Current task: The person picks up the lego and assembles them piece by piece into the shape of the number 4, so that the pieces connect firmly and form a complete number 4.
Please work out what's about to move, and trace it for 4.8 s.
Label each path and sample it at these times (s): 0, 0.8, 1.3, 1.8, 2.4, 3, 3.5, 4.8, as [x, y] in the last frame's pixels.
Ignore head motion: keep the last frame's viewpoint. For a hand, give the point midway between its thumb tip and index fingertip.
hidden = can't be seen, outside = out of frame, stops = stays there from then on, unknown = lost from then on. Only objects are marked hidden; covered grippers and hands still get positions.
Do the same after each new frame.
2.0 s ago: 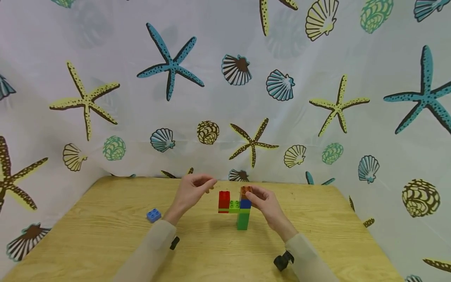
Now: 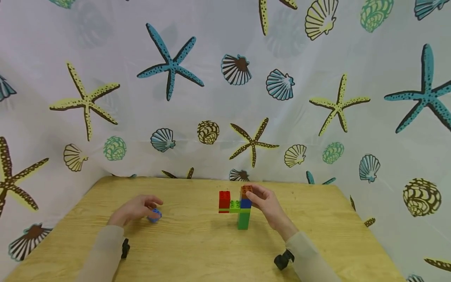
small light blue lego brick: [155, 215] [159, 211] [172, 199] [184, 193] [194, 191] [209, 190] [220, 190] [225, 194]
left hand: [157, 202] [157, 203] [169, 190] [181, 185] [190, 184] [203, 183] [212, 183] [217, 188]

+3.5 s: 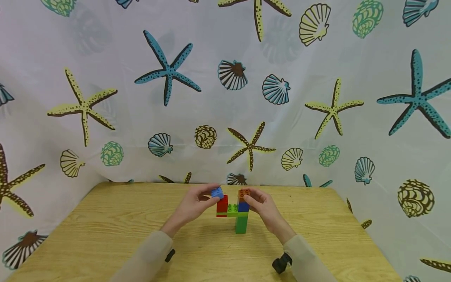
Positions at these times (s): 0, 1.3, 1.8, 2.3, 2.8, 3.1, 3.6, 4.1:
small light blue lego brick: [217, 193] [222, 197] [221, 195] [216, 190] [216, 194] [214, 196] [213, 203] [214, 204]
multicolored lego number 4 assembly: [236, 211] [236, 212] [234, 212] [231, 212] [230, 216] [228, 216] [228, 222] [228, 222]
left hand: [210, 186] [214, 192] [213, 190] [207, 185] [206, 190] [204, 194] [203, 200] [202, 201]
right hand: [231, 186] [230, 187] [229, 190] [226, 191] [225, 195] [223, 196] [222, 201] [222, 202]

